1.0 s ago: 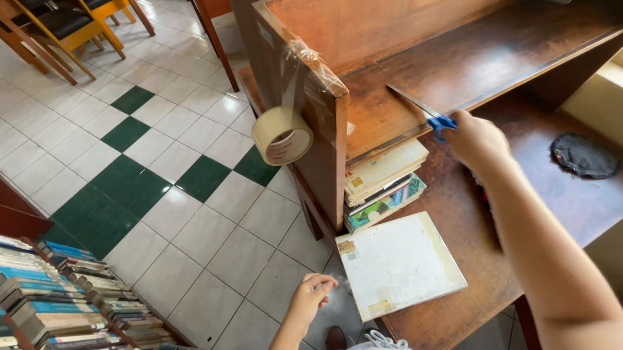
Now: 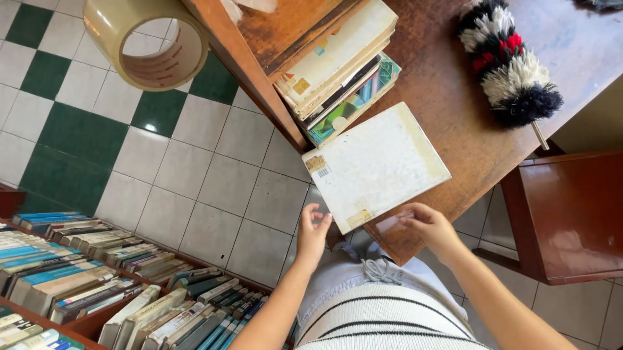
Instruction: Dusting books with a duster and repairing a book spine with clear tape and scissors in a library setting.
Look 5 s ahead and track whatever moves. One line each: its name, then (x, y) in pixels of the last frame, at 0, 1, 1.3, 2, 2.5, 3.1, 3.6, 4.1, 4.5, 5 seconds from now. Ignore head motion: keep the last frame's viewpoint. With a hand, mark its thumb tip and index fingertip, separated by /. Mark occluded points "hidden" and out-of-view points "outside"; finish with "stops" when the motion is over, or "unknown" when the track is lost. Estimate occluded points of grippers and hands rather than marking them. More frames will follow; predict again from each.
white book with teal spine lettering: (376, 166) (394, 159) (401, 163) (398, 160) (395, 159) (392, 152) stops
strip of clear tape: (391, 224) (420, 213) (402, 208) (389, 208) (383, 208) (384, 209) (376, 209) (378, 205) (375, 206) (373, 205)
left hand: (331, 214)/(322, 206) (363, 226)/(385, 241) (367, 226)/(374, 257) (379, 198)/(379, 204) (367, 192)/(370, 206) (374, 193)/(371, 203) (375, 197)/(366, 210) (382, 199)/(369, 210) stops
right hand: (399, 221)/(396, 213) (438, 208)/(435, 211) (419, 204)/(416, 207) (402, 212)/(403, 211) (397, 211)/(399, 216) (397, 206)/(396, 210) (382, 211)/(378, 208) (375, 211)/(373, 208) (372, 210)/(370, 203) (368, 211)/(372, 205)

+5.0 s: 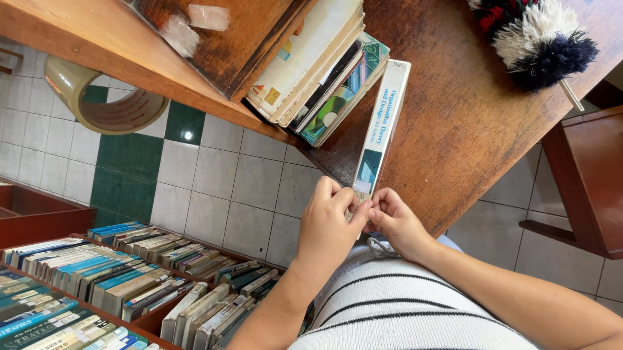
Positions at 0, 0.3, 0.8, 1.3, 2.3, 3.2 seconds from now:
white book with teal spine lettering: (379, 144) (378, 147) (375, 149) (374, 149) (368, 150) (374, 154)
left hand: (366, 204)/(351, 213) (363, 201)/(348, 213) (361, 206)/(346, 212) (356, 203)/(343, 209) (340, 194)/(337, 201) (373, 241)/(345, 214)
right hand: (364, 210)/(370, 202) (361, 219)/(371, 205) (361, 214)/(374, 204) (367, 193)/(376, 203) (357, 217)/(347, 207) (362, 205)/(351, 188)

